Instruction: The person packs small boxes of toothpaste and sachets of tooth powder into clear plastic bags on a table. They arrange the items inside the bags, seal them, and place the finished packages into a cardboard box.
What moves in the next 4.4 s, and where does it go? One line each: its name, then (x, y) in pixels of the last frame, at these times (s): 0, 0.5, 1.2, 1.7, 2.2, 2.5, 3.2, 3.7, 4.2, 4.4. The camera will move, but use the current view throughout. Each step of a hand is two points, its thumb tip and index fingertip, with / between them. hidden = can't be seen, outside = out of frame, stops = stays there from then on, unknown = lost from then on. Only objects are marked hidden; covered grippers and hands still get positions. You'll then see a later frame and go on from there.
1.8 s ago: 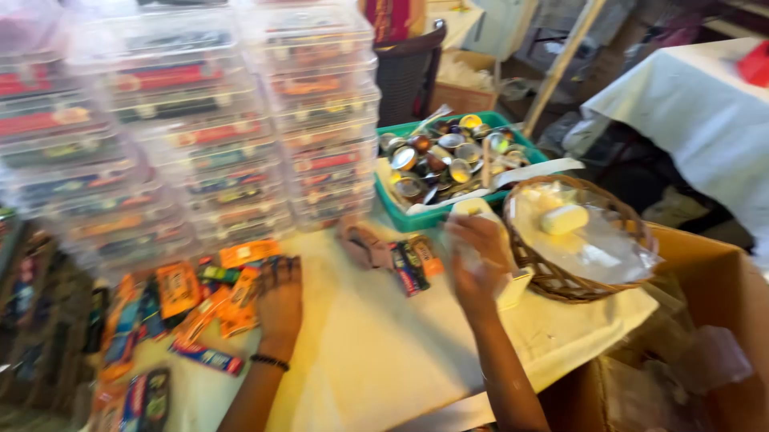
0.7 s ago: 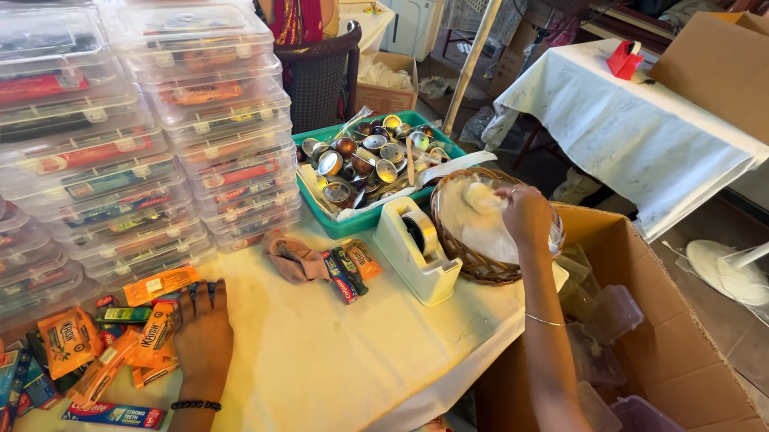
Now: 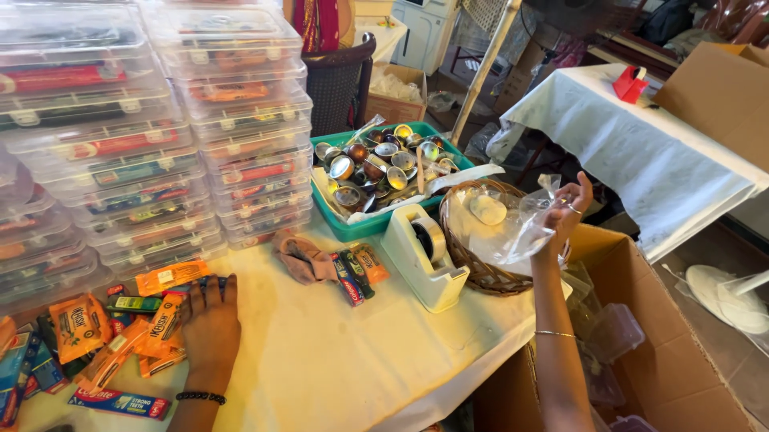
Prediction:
white oval stone: (488, 210) (488, 210) (482, 210) (492, 211) (506, 193) (525, 185) (496, 226) (499, 229) (497, 242) (497, 242)
clear plastic bag: (529, 226) (491, 320) (459, 367) (518, 233) (492, 248) (500, 247) hidden hidden hidden hidden
left hand: (225, 305)/(229, 276) (239, 298)/(244, 267) (449, 390)/(460, 356) (511, 238)/(524, 220) (481, 251)/(485, 236) (488, 253)/(479, 229) (493, 261)/(468, 219) (494, 259)/(467, 223) (515, 255)/(486, 195) (493, 227)/(485, 206)
right hand: (556, 215)/(581, 175) (470, 250)/(468, 230) (478, 225)/(486, 208) (481, 233)/(485, 199) (488, 207)/(506, 195) (517, 190)/(518, 182) (492, 227)/(498, 225) (493, 234)/(504, 234) (503, 197)/(504, 198) (508, 202)/(515, 182)

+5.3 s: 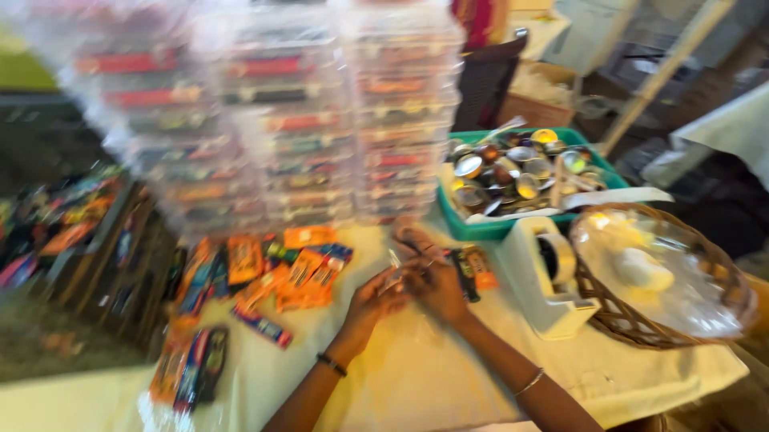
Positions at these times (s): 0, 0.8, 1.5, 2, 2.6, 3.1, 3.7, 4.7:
clear plastic bag: (406, 271) (385, 283) (370, 300) (380, 301) (398, 291) (398, 291) (398, 291) (395, 273)
blue and red Colgate toothpaste box: hidden (336, 248) (333, 249) (390, 257) (416, 259) (409, 268) (429, 246) (433, 243)
orange tooth powder sachet: hidden (299, 267) (309, 264) (368, 275) (382, 263) (323, 243) (300, 255) (300, 255)
left hand: (396, 288)/(397, 270) (352, 270)/(350, 248) (328, 255)/(319, 243) (355, 264)/(357, 248) (387, 287)/(383, 261) (332, 256)/(323, 232) (393, 285)/(375, 256) (381, 291)/(379, 286)
right hand: (409, 271)/(407, 267) (415, 275)/(406, 260) (401, 293)/(402, 264) (402, 295)/(407, 267) (440, 250)/(438, 246) (427, 267)/(428, 257) (448, 259)/(444, 241) (450, 252)/(449, 240)

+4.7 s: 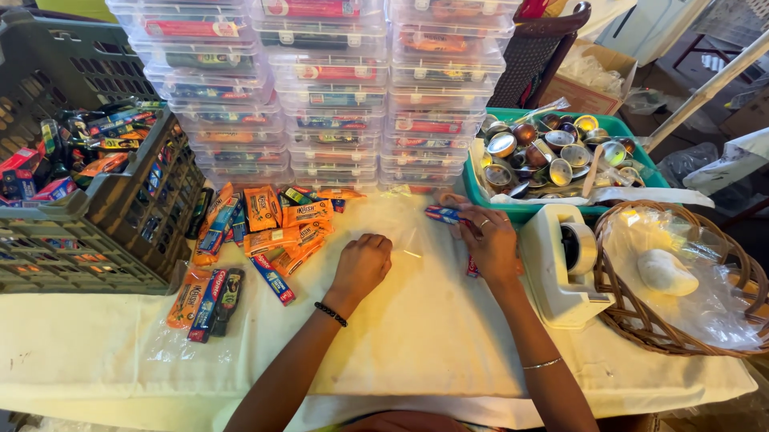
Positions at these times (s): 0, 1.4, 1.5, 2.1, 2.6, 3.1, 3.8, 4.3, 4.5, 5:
clear plastic bag: (402, 234) (397, 230) (395, 230) (389, 233) (386, 234) (389, 218) (379, 224) (355, 230) (352, 227) (357, 233)
blue and red Colgate toothpaste box: (445, 215) (422, 247) (420, 247) (418, 241) (405, 255) (389, 232) (397, 229) (383, 252) (370, 244) (355, 242)
left hand: (386, 258)/(385, 252) (385, 252)/(377, 253) (384, 252)/(380, 250) (384, 244)/(378, 246) (398, 249)/(393, 247) (414, 261)/(412, 253) (374, 225)/(373, 219) (360, 223)/(366, 217) (366, 225)/(372, 219) (361, 230)/(363, 221)
right hand: (461, 226)/(462, 214) (449, 246)/(449, 233) (443, 249)/(445, 235) (445, 237)/(453, 234) (408, 268)/(423, 257) (417, 259)/(420, 245) (422, 243)/(426, 231) (407, 268)/(406, 234) (404, 263)/(426, 236) (405, 262)/(421, 259)

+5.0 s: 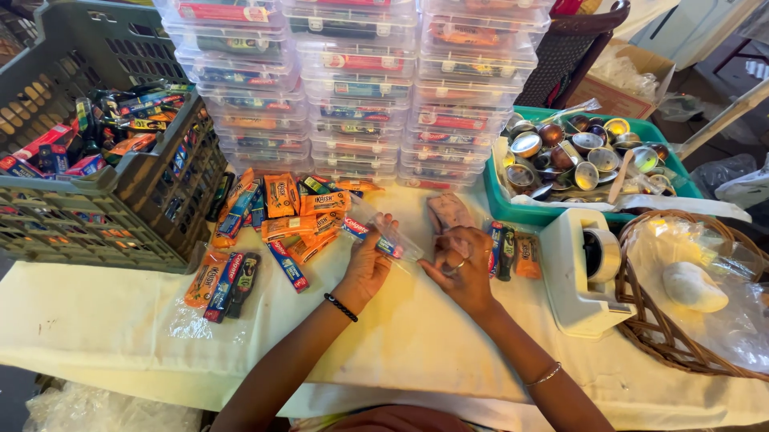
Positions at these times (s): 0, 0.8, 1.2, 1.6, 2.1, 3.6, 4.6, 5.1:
clear plastic bag: (379, 234) (384, 236) (230, 205) (284, 202) (310, 198) (359, 213) (226, 189) (261, 184)
blue and red Colgate toothpaste box: (373, 239) (382, 241) (260, 213) (286, 214) (306, 208) (349, 224) (251, 211) (271, 209)
orange tooth powder sachet: (326, 203) (326, 203) (326, 203) (333, 203) (410, 237) (383, 222) (229, 192) (253, 189)
left hand: (379, 227)/(382, 218) (390, 226)/(397, 222) (237, 204)/(246, 192) (272, 202)/(277, 189) (305, 194)/(309, 183) (361, 209)/(358, 199) (228, 193)/(238, 184) (257, 191)/(263, 184)
right hand: (422, 263)/(439, 261) (422, 262)/(437, 237) (390, 245)/(392, 237) (343, 204)/(354, 205) (428, 228)/(436, 226) (403, 238)/(403, 228) (357, 212)/(347, 206) (321, 208)/(321, 200)

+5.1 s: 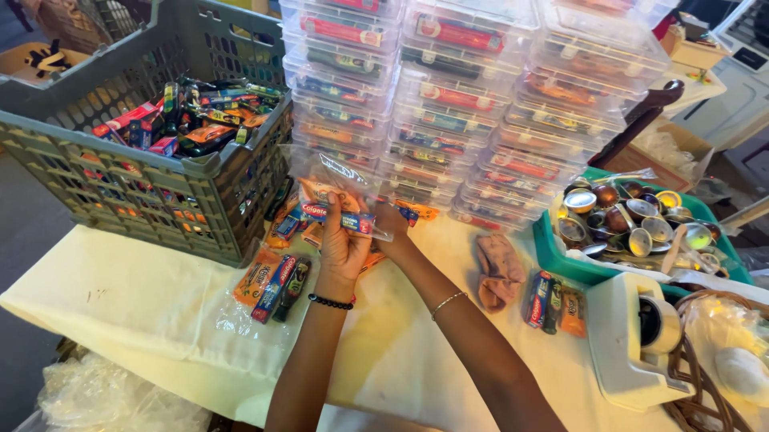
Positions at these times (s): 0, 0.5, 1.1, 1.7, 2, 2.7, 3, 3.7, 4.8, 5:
clear plastic bag: (334, 192) (354, 200) (356, 203) (369, 212) (398, 219) (408, 225) (414, 230) (415, 231) (439, 250) (440, 253)
blue and red Colgate toothpaste box: (338, 217) (354, 221) (359, 225) (364, 226) (392, 239) (398, 243) (406, 249) (405, 250) (421, 262) (425, 265)
orange tooth powder sachet: (329, 196) (349, 199) (350, 201) (358, 204) (392, 216) (402, 222) (409, 227) (409, 230) (427, 238) (430, 241)
black and green sachet: (397, 211) (397, 211) (417, 220) (431, 227) (454, 231) (488, 262) (495, 259) (494, 256) (465, 247) (465, 248)
blue and red Colgate toothpaste box: (405, 215) (454, 237) (401, 220) hidden hidden hidden hidden (400, 206) stops
left hand: (330, 198)/(334, 192) (352, 200)/(354, 195) (352, 202)/(356, 195) (366, 206)/(373, 202) (400, 219)/(399, 216) (411, 228)/(408, 222) (420, 235)/(415, 225) (420, 236)/(412, 227) (436, 249)/(433, 242) (439, 252)/(433, 241)
right hand: (371, 224)/(370, 216) (478, 249)/(476, 242) (405, 232)/(399, 205) (437, 231)/(434, 221) (469, 232)/(461, 228) (497, 274)/(492, 264) (506, 274)/(494, 257) (499, 273)/(492, 259) (481, 280)/(485, 266) (475, 280)/(486, 256)

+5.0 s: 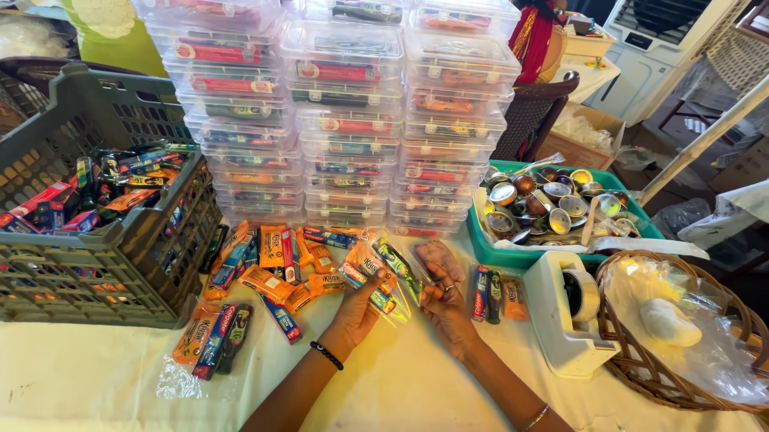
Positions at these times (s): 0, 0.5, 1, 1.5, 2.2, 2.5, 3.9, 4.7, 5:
white oval stone: (669, 323) (669, 323) (669, 323) (669, 323) (669, 323) (669, 323) (681, 306) outside (701, 306)
clear plastic bag: (382, 275) (391, 278) (388, 280) (469, 292) (501, 300) stops
blue and red Colgate toothpaste box: (369, 289) (378, 293) (375, 297) (452, 299) (492, 305) (495, 299) stops
orange tooth powder sachet: (369, 265) (381, 271) (380, 275) (468, 287) (507, 297) hidden (505, 294) stops
black and green sachet: (398, 266) (402, 264) (399, 268) (491, 297) (520, 294) hidden (520, 299) stops
crumpled pinkish-brown cloth: (439, 263) (439, 263) (439, 263) (439, 263) (439, 263) (439, 263) (448, 261) (426, 277) (426, 277)
clear plastic bag: hidden hidden hidden hidden hidden hidden hidden (672, 322) (657, 279)
left hand: (381, 274)/(376, 264) (392, 281)/(393, 272) (392, 287)/(390, 273) (471, 293)/(474, 284) (491, 280)/(486, 283) (461, 289)/(461, 287) (478, 300)/(488, 269) (650, 321)/(650, 326) (638, 257)/(640, 256)
right hand: (422, 293)/(429, 267) (422, 292)/(431, 271) (434, 312)/(426, 269) (499, 290)/(490, 270) (535, 295)/(530, 279) (524, 305)/(516, 293) (657, 308)/(684, 287) outside (671, 305)/(707, 310)

